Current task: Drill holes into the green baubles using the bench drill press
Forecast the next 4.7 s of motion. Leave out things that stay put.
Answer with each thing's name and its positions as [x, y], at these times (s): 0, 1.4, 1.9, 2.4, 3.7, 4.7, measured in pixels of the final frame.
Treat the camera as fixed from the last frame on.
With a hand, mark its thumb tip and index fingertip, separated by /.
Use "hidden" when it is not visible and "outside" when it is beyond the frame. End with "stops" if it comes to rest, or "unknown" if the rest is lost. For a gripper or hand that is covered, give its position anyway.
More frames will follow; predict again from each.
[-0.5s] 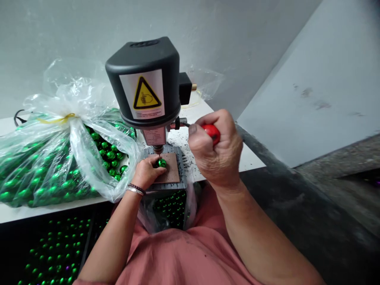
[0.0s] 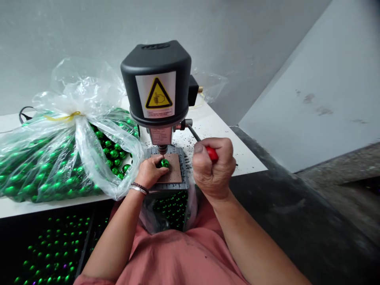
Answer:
drill press lever with red knob: [211, 154] [220, 118] [220, 123] [219, 126] [219, 130] [204, 163]
handful of green baubles: hidden hidden [137, 163] [151, 165] [162, 164] [163, 164]
right hand: [197, 148]/[197, 148] [203, 109]/[203, 118] [202, 113]/[203, 122] [201, 117]/[203, 123] [201, 123]/[203, 129] [193, 157]/[194, 154]

